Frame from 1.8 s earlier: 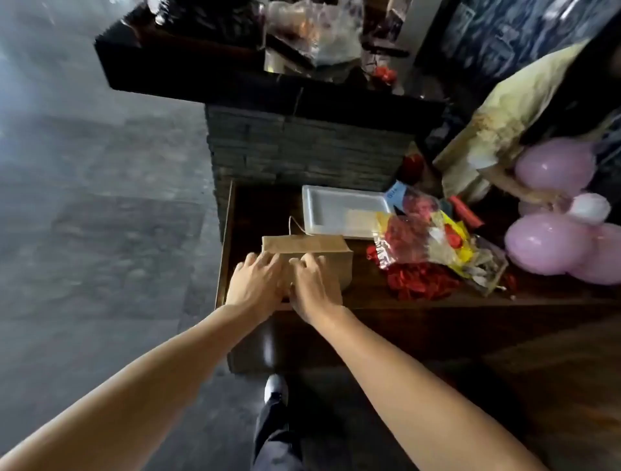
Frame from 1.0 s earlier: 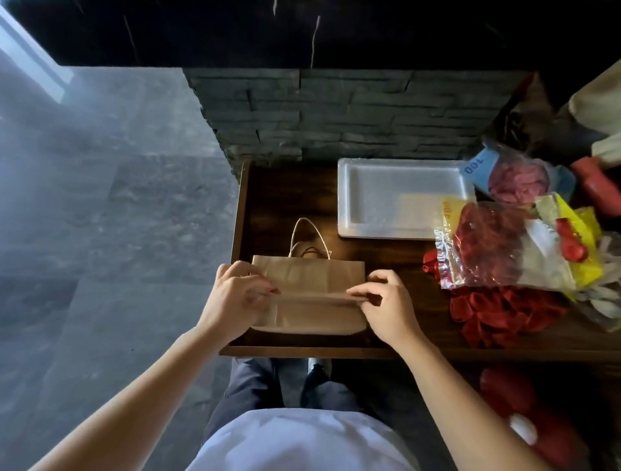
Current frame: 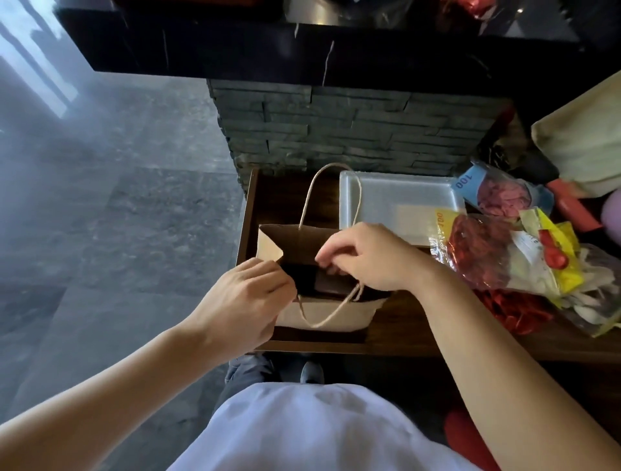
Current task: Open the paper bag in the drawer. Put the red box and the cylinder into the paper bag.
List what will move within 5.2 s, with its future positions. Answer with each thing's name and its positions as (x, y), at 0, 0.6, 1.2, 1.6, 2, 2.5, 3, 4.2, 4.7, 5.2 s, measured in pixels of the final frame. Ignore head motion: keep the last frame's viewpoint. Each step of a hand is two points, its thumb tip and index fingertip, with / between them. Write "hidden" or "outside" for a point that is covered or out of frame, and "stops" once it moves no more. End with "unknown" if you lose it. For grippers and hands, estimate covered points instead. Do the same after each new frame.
brown paper bag: (318, 280) (320, 290) (323, 289) (328, 301) (324, 300) (330, 307) (324, 309) (322, 294) (326, 279) (330, 307)
red box: hidden (319, 317) (326, 320) (330, 321) (322, 311) (324, 314) (313, 313) (330, 303) (322, 294) (325, 322)
tan cylinder: (333, 284) (333, 284) (327, 285) (323, 285) (326, 280) (349, 295) hidden hidden hidden hidden
left hand: (270, 299)/(283, 300) (273, 358)/(295, 355) (318, 302)/(306, 300) (336, 309)/(320, 304) (318, 328)/(308, 307) (315, 319)/(316, 299) (290, 307)/(294, 282) (328, 284)/(332, 296) (311, 273)/(312, 286) (323, 275)/(319, 294)
right hand: (333, 255)/(310, 255) (348, 331)/(308, 249) (318, 290)/(335, 289) (332, 291)/(342, 282) (335, 295)/(341, 287) (336, 281)/(336, 285) (327, 288)/(330, 296) (344, 287)/(344, 297) (331, 291)/(326, 283) (339, 316)/(342, 295)

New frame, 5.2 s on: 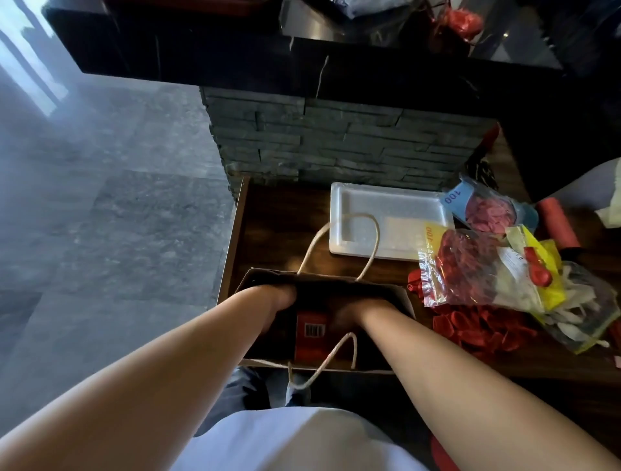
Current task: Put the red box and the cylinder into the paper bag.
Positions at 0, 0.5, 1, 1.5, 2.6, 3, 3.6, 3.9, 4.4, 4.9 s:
brown paper bag: (318, 320) (317, 316) (322, 318) (321, 314) (312, 310) (316, 310) stops
red box: (312, 336) (315, 313) (312, 323) (320, 324) (319, 319) (313, 321) (314, 320) (315, 319) (313, 320) (314, 314)
left hand: (312, 288)/(307, 307) (323, 272)/(320, 301) (318, 298)/(318, 307) (305, 290)/(309, 308) (298, 279)/(289, 291) (287, 304)/(282, 307) (284, 308)/(281, 300) (284, 306)/(275, 304) (283, 324)/(276, 331) (275, 317)/(281, 314)
right hand: (327, 331)/(330, 308) (315, 324)/(317, 313) (325, 307)/(331, 307) (336, 313)/(337, 330) (314, 348)/(314, 347) (322, 344)/(319, 337) (320, 340)/(321, 341) (320, 342)/(323, 351) (320, 345)/(323, 348) (306, 329)/(313, 329)

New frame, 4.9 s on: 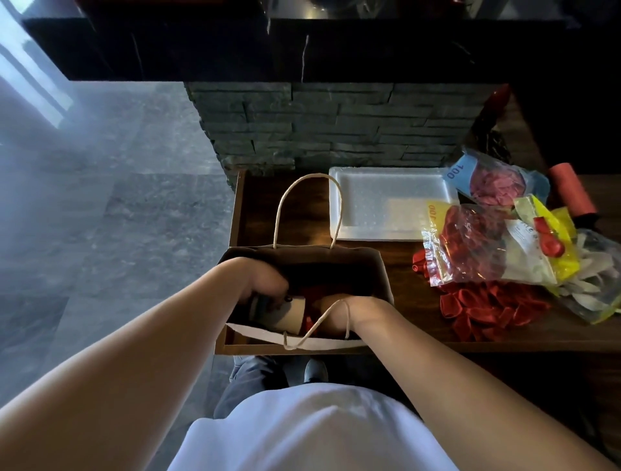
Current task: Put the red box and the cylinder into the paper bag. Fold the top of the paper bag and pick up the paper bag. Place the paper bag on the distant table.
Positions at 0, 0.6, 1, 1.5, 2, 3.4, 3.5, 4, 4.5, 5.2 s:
brown paper bag: (307, 296) (307, 296) (307, 296) (307, 296) (314, 292) (301, 300) (299, 297) (299, 296) (301, 292) (282, 289)
red box: (315, 301) (311, 316) (313, 307) (320, 300) (320, 300) hidden hidden hidden hidden hidden
tan cylinder: (281, 315) (281, 316) (274, 319) (264, 300) (264, 300) hidden hidden hidden hidden hidden
left hand: (275, 307)/(282, 304) (288, 295)/(290, 295) (279, 293)/(280, 294) (187, 290)/(194, 271) (267, 346)/(266, 322) (257, 290)/(247, 272) (261, 293)/(261, 273) (260, 298)/(266, 292) (259, 300)/(265, 289) (230, 296)/(248, 285)
right hand: (308, 317)/(317, 316) (309, 322)/(309, 311) (319, 325)/(318, 318) (432, 365)/(411, 329) (347, 349)/(342, 338) (346, 285)/(356, 266) (338, 291)/(342, 280) (332, 292)/(332, 290) (339, 293)/(340, 286) (329, 284)/(324, 277)

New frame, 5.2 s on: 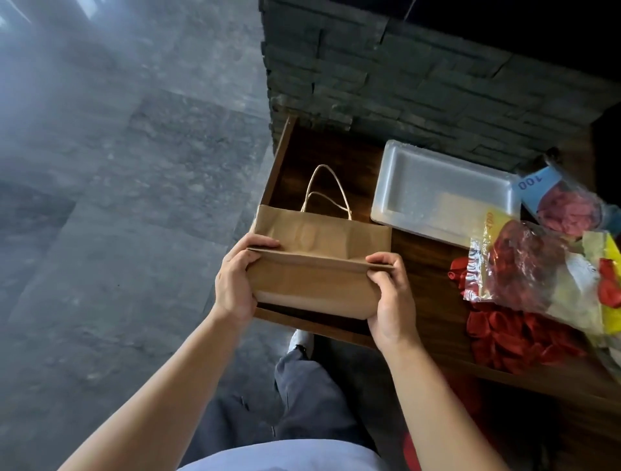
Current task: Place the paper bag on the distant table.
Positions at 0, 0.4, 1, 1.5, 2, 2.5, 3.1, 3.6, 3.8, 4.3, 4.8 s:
brown paper bag: (318, 264) outside hidden hidden hidden hidden hidden hidden hidden hidden hidden
left hand: (258, 256)/(280, 249) outside unknown
right hand: (369, 272)/(366, 263) (58, 361)/(26, 365) unknown

